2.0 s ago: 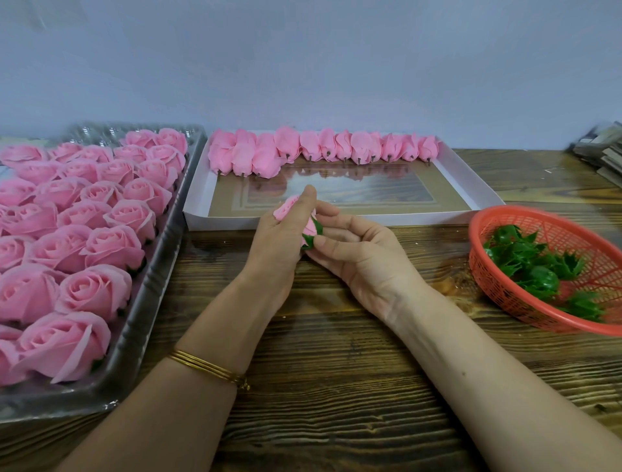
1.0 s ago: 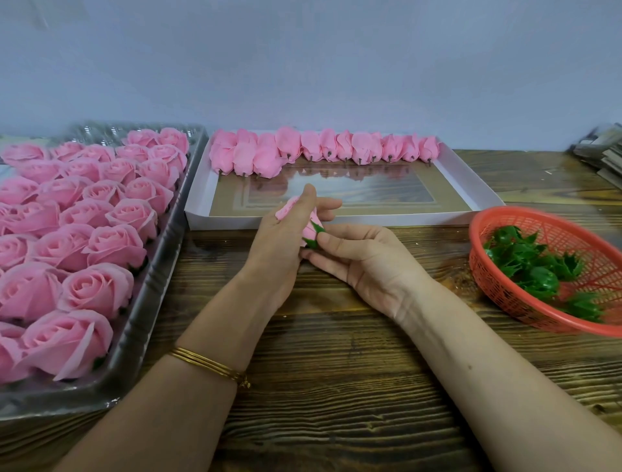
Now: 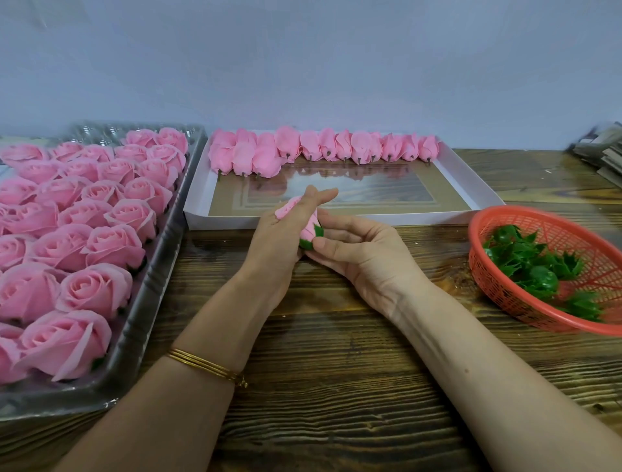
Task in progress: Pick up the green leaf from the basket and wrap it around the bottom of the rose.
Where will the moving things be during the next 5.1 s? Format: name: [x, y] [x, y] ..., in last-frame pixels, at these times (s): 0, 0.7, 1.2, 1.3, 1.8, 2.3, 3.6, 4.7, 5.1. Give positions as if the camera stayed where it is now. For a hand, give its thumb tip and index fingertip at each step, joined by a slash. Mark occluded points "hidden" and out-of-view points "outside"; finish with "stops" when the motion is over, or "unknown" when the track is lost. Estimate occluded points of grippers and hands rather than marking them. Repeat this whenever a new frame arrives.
pink rose with green calyx: [301, 219] [307, 221] [309, 220] [310, 217] [316, 211] [309, 220] [331, 234] [329, 229] [331, 242]
left hand: [313, 187]/[340, 194] [322, 194]/[350, 206] [336, 201]/[348, 200] [337, 202]/[338, 199] [356, 232]/[349, 221] [349, 236]/[346, 216] [359, 237]/[364, 246] [354, 235]/[358, 248] [364, 243]/[368, 232]
right hand: [316, 248]/[311, 221] [313, 254]/[309, 228] [314, 256]/[306, 233] [315, 250]/[310, 227] [314, 244]/[324, 219] [308, 260]/[310, 225] [322, 227]/[322, 219] [343, 205]/[336, 196] [331, 231]/[330, 224]

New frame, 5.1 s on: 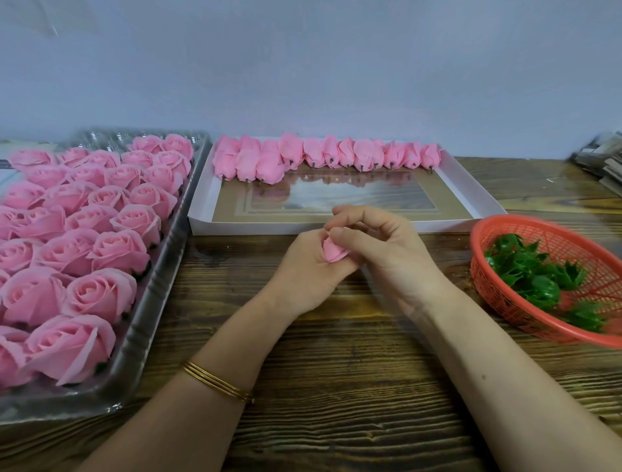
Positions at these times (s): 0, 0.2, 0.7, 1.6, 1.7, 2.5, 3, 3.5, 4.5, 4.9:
pink rose with green calyx: [333, 249] [334, 251] [337, 234] [327, 232] [327, 232] [343, 247] [349, 254] [339, 250] [332, 239] [323, 230]
left hand: [366, 250]/[370, 240] [367, 251]/[371, 247] [366, 245]/[373, 239] [357, 239]/[366, 227] [357, 239]/[366, 225] [372, 256]/[368, 256] [378, 266]/[364, 269] [368, 251]/[367, 246] [361, 253]/[362, 263] [354, 236]/[353, 241]
right hand: [333, 239]/[333, 232] [327, 242]/[328, 244] [322, 250]/[321, 227] [339, 224]/[324, 221] [338, 224]/[322, 222] [340, 230]/[335, 230] [338, 239]/[348, 236] [334, 237]/[336, 230] [329, 242]/[322, 220] [355, 232]/[335, 212]

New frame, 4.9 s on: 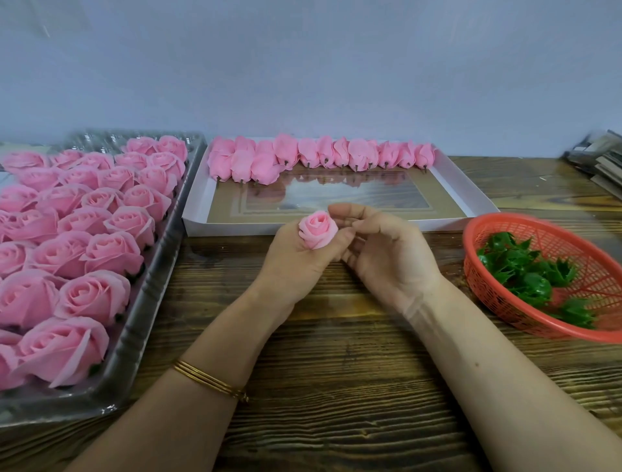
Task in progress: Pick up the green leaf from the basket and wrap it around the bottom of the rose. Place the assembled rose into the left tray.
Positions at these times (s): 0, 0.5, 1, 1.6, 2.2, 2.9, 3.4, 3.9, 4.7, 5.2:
pink rose with green calyx: [317, 230] [301, 217] [304, 218] [307, 219] [321, 228] [317, 233] hidden hidden [219, 122] [110, 132]
left hand: [348, 236]/[346, 241] [334, 211]/[334, 226] [341, 214]/[336, 228] [346, 219]/[346, 229] [330, 183]/[312, 163] [338, 226]/[325, 223] [323, 229]/[321, 229] [323, 231]/[317, 235] [226, 102]/[222, 111] [117, 120]/[107, 128]
right hand: [348, 232]/[329, 212] [316, 243]/[298, 232] [317, 248]/[296, 232] [311, 246]/[298, 232] [320, 249]/[313, 226] [309, 260]/[306, 237] [305, 262]/[328, 233] [302, 262]/[328, 236] [310, 258]/[316, 231] [318, 256]/[311, 231]

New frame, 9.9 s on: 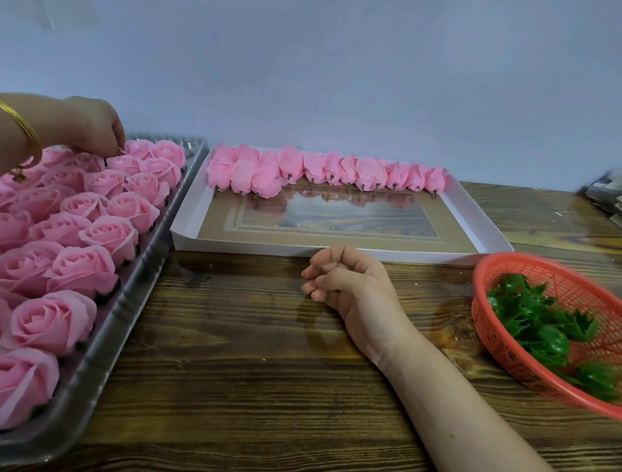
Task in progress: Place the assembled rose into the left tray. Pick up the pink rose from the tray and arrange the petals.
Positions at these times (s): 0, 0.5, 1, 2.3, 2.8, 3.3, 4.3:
pink rose bud: [266, 182] [266, 182] [266, 182] [280, 182] [285, 179] [281, 177] hidden
left hand: [110, 153]/[114, 154] [103, 148]/[122, 145] [223, 103]/[228, 106] [276, 177]/[267, 177] [271, 177]/[265, 167] [276, 173]/[270, 182] [290, 177]/[280, 172]

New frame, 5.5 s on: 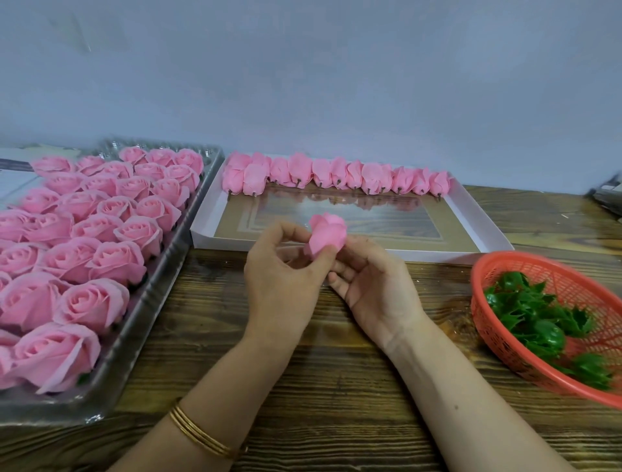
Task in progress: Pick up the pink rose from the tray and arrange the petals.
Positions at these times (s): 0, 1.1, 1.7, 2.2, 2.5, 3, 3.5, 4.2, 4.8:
pink rose bud: [328, 235] [332, 241] [318, 247] [316, 256] [315, 253] [323, 265] [322, 270] [301, 252] [307, 247]
left hand: [336, 247]/[315, 240] [326, 251]/[314, 237] [353, 258]/[349, 251] [352, 270]/[356, 271] [351, 265]/[358, 260] [349, 269]/[341, 257] [346, 280]/[340, 268] [333, 254]/[325, 252] [349, 262]/[340, 258]
right hand: [343, 243]/[335, 239] [337, 248]/[337, 241] [326, 254]/[326, 246] [326, 259]/[308, 254] [329, 264]/[311, 251] [324, 251]/[322, 248] [321, 262]/[315, 248] [295, 296]/[307, 262] [308, 289]/[307, 277]

